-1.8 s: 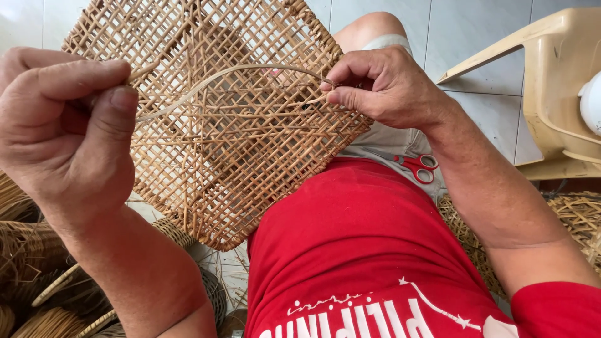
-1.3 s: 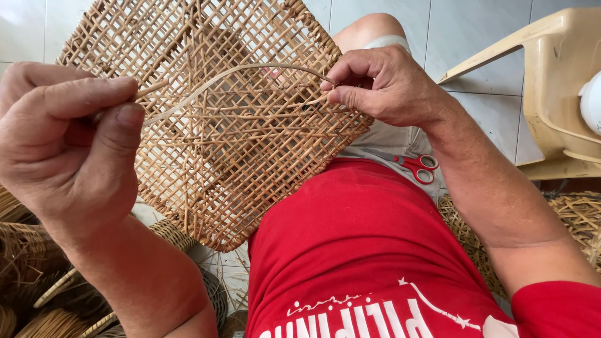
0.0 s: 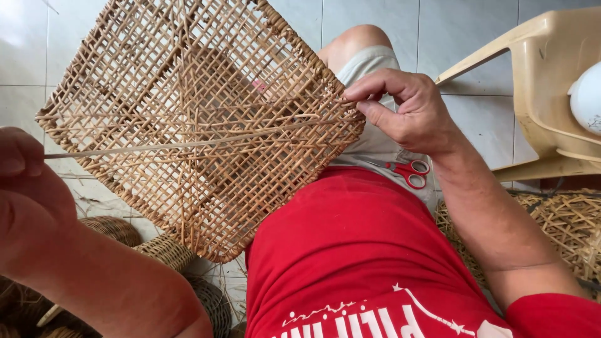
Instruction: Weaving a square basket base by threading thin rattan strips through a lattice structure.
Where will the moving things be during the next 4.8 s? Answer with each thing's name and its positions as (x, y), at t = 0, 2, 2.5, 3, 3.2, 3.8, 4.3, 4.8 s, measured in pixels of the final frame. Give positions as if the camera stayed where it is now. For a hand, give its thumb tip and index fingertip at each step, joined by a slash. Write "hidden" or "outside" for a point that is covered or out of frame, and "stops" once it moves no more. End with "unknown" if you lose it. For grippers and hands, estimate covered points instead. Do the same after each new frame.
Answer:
thin rattan strip: (178, 146) hidden hidden hidden (158, 188) (310, 142) stops
right hand: (361, 109)/(352, 101) (336, 101)/(323, 97) (334, 98)/(324, 95) (294, 161)/(279, 132) (295, 206)/(270, 169) (299, 222)/(276, 204) stops

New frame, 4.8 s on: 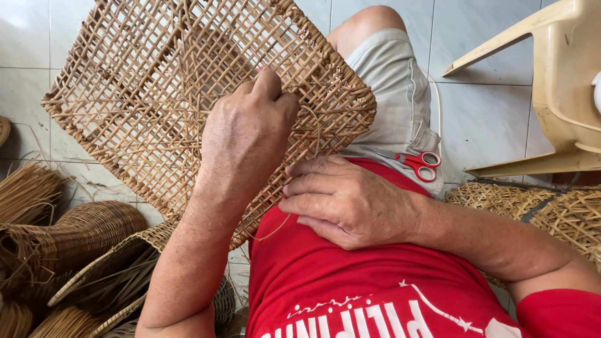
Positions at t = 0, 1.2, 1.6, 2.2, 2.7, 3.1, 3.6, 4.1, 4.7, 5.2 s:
thin rattan strip: (319, 136) (275, 228) (274, 235) (274, 235) (319, 137) (318, 140) (321, 139) (322, 140) (324, 147) (259, 155)
left hand: (278, 101)/(272, 110) (291, 97)/(286, 104) (292, 99)/(288, 104) (298, 110)/(287, 117) (289, 108)/(281, 114) (299, 112)/(289, 121) (303, 103)/(294, 113) (292, 107)/(287, 110) (295, 116)/(292, 116) (109, 103)/(129, 80)
right hand: (305, 218)/(284, 204) (302, 220)/(284, 207) (303, 219)/(287, 210) (304, 220)/(287, 209) (303, 221)/(287, 210) (303, 221)/(286, 211) (305, 222)/(288, 211) (306, 224)/(288, 212) (309, 223)/(293, 211) (347, 114)/(335, 105)

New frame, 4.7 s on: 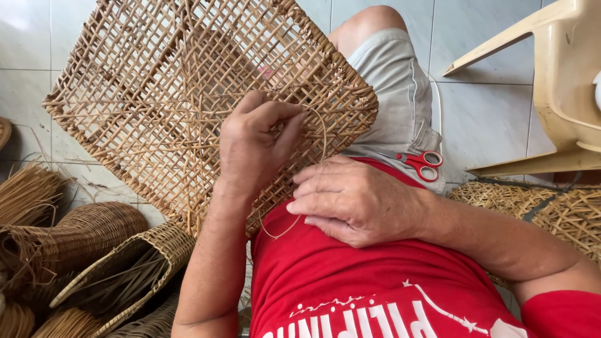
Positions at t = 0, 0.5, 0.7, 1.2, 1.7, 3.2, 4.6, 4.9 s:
square woven rattan basket base: (204, 105) (192, 105) (197, 104) (199, 98) (195, 106) stops
thin rattan strip: (325, 146) (261, 153) (419, 56) (459, 95) (340, 72) (311, 194) (344, 174) (285, 190)
left hand: (296, 115)/(293, 115) (111, 102)/(131, 79) (224, 100)/(221, 82) (312, 124)/(308, 103) (299, 56)/outside (264, 102)/(263, 106) (296, 83)/(305, 77) (260, 79)/(263, 70)
right hand: (310, 221)/(294, 209) (347, 113)/(335, 103) (365, 83)/(364, 90) (382, 88)/(386, 102) (336, 92)/(335, 86) (349, 132)/(331, 115) (328, 94)/(311, 102) (342, 146)/(324, 126)

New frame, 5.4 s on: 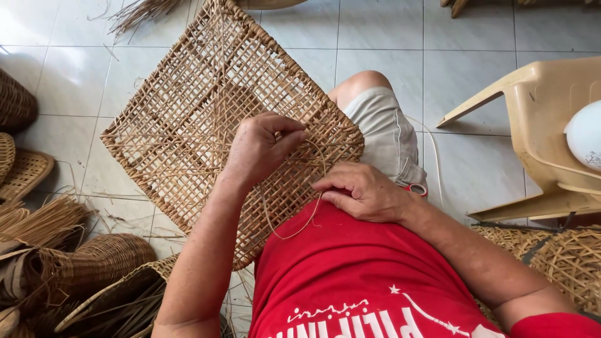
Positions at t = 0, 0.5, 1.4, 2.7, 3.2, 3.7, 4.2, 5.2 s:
thin rattan strip: (286, 237) (289, 223) (288, 240) (294, 234) (298, 233) (323, 224) (331, 221) (340, 224)
left hand: (303, 136)/(302, 133) (309, 135)/(307, 135) (293, 136)/(290, 134) (309, 136)/(304, 133) (313, 132)/(310, 129) (318, 135)/(314, 133) (316, 140)/(315, 137) (320, 140)/(318, 139)
right hand: (324, 196)/(316, 190) (322, 202)/(306, 189) (326, 201)/(311, 188) (336, 197)/(322, 187) (342, 203)/(326, 186) (370, 146)/(352, 137) (336, 142)/(341, 140) (338, 139)/(349, 137)

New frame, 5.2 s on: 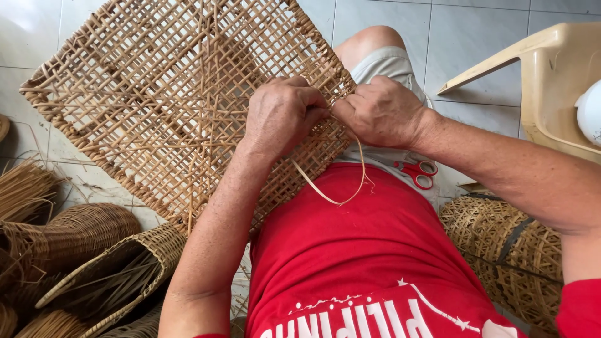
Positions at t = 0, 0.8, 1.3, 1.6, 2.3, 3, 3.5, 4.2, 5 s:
square woven rattan basket base: (202, 97) (203, 95) (210, 99) (209, 102) (211, 105) (211, 103) (214, 104) (218, 104) (211, 107)
thin rattan strip: (340, 204) (345, 204) (367, 198) (378, 191) (382, 145) (332, 140) (292, 117) (264, 136) (261, 128)
left hand: (320, 111)/(318, 110) (323, 114)/(320, 111) (310, 122)/(309, 72) (291, 126)/(293, 100) (329, 131)/(319, 111) (336, 119)/(332, 118) (334, 150)/(345, 135) (269, 174)/(296, 157) (204, 124)/(223, 99)
right hand: (340, 109)/(352, 107) (339, 112)/(345, 113) (352, 118)/(358, 114) (352, 118)/(364, 117) (341, 122)/(356, 125) (343, 119)/(358, 125) (344, 122)/(358, 127) (340, 121)/(357, 123) (350, 123)/(362, 129)

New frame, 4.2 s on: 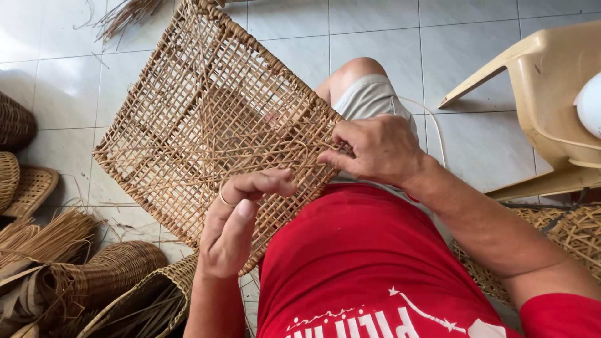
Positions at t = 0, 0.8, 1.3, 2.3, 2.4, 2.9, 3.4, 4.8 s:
thin rattan strip: (254, 167) (254, 159) (265, 157) (389, 157) (367, 134) (327, 136) (367, 167) (379, 152)
left hand: (253, 201)/(278, 184) (205, 161)/(218, 139) (238, 181)/(254, 172) (335, 157)/(332, 152) (323, 147)/(324, 145) (307, 134)/(303, 133) (301, 134)/(299, 127) (288, 143)/(304, 129)
right hand: (325, 145)/(343, 144) (339, 143)/(351, 148) (338, 142)/(352, 145) (328, 151)/(345, 147) (329, 148)/(345, 145) (373, 140)/(382, 145) (434, 115)/(436, 104) (402, 150)/(429, 180)

